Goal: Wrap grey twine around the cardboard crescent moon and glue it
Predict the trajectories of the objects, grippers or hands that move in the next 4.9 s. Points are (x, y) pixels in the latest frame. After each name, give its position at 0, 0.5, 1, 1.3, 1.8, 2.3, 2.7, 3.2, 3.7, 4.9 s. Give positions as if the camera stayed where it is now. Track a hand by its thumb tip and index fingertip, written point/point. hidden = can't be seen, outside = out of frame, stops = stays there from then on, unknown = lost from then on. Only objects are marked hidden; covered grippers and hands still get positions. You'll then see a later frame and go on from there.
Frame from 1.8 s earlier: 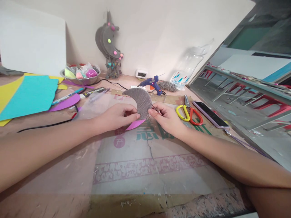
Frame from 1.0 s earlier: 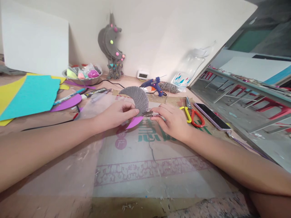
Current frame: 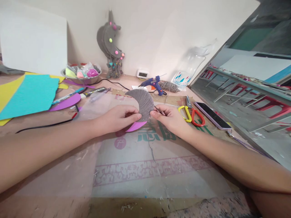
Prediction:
twine-wrapped purple crescent moon: (145, 104) (148, 102) (149, 102) (149, 102) (149, 102) (149, 101) (146, 104) (147, 102) (148, 100) (151, 98)
small metal thread snips: (159, 111) (163, 107) (164, 107) (164, 106) (163, 107) (163, 108) (161, 112) (161, 110) stops
right hand: (150, 112)/(153, 117) (153, 110)/(157, 116) (154, 109)/(158, 115) (154, 109)/(159, 115) (153, 110)/(160, 116) (152, 110)/(155, 115) (150, 112)/(157, 118) (151, 111)/(154, 117) (152, 110)/(155, 116) (153, 109)/(158, 116)

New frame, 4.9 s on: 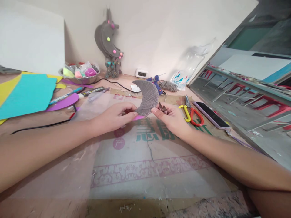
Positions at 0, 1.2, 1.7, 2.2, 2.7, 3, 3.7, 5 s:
twine-wrapped purple crescent moon: (150, 97) (151, 97) (143, 113) (141, 103) (140, 104) (133, 98) (135, 99) (140, 103)
small metal thread snips: (162, 109) (164, 106) (156, 116) (156, 123) (159, 114) (164, 106) (158, 120) (158, 114)
left hand: (138, 115)/(133, 120) (138, 111)/(136, 116) (140, 118)/(145, 123) unknown
right hand: (152, 109)/(157, 115) (154, 107)/(160, 115) (147, 117)/(140, 109) (149, 123)/(140, 115) (149, 114)/(147, 102) (155, 105)/(158, 88) (150, 120)/(150, 122) (147, 115)/(154, 121)

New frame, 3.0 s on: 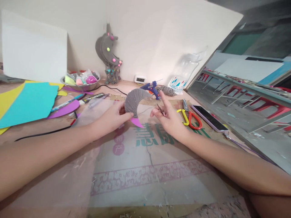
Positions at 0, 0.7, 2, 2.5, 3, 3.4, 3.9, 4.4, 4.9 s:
twine-wrapped purple crescent moon: (132, 104) (134, 105) (138, 108) (137, 110) (137, 109) (137, 109) (135, 109) (137, 111) (138, 112)
small metal thread snips: (161, 111) (157, 125) (156, 119) (157, 117) (158, 116) (158, 115) (159, 116) (154, 121) (156, 124)
left hand: (137, 115)/(138, 112) (140, 114)/(138, 118) (141, 120)/(136, 127) (141, 126)/(139, 129) (142, 129)/(139, 131) (142, 127)/(141, 128) (141, 120)/(136, 127) (142, 123)/(134, 130) (141, 125)/(134, 131)
right hand: (153, 110)/(156, 94) (148, 125)/(149, 127) (146, 120)/(152, 125) (148, 120)/(150, 126) (148, 120)/(150, 125) (148, 119)/(152, 125) (149, 119)/(151, 125) (144, 123)/(149, 127) (145, 126)/(147, 128)

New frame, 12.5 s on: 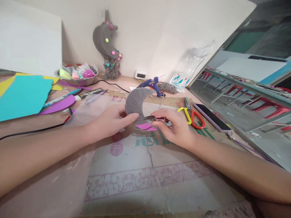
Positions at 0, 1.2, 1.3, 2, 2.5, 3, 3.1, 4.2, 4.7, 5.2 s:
small metal thread snips: (155, 119) (160, 117) (159, 117) (155, 117) (155, 118) (155, 116) (155, 117) (160, 114) (158, 120) (158, 120)
left hand: (140, 115)/(130, 125) (141, 116)/(132, 127) (141, 115)/(132, 126) (138, 111)/(132, 121) (138, 113)/(132, 122) (138, 112)/(132, 120) (138, 112)/(132, 119) (139, 112)/(131, 122) (143, 120)/(134, 127) (142, 120)/(135, 129)
right hand: (152, 123)/(151, 117) (150, 117)/(150, 121) (150, 120)/(149, 119) (152, 121)/(148, 114) (152, 121)/(148, 115) (153, 121)/(149, 114) (152, 121)/(149, 114) (152, 119)/(151, 113) (146, 122)/(146, 125) (147, 124)/(148, 126)

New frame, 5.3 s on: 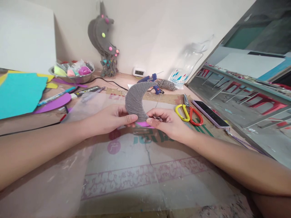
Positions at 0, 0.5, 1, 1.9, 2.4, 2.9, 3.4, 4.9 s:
small metal thread snips: (156, 117) (159, 113) (159, 112) (160, 107) (149, 117) (147, 118) stops
left hand: (140, 117)/(134, 126) (139, 114)/(135, 123) (140, 118)/(134, 124) (135, 109)/(131, 120) (135, 110)/(131, 121) stops
right hand: (146, 121)/(146, 123) (148, 116)/(149, 120) (148, 114)/(150, 119) (153, 115)/(151, 108) (149, 120)/(149, 116) stops

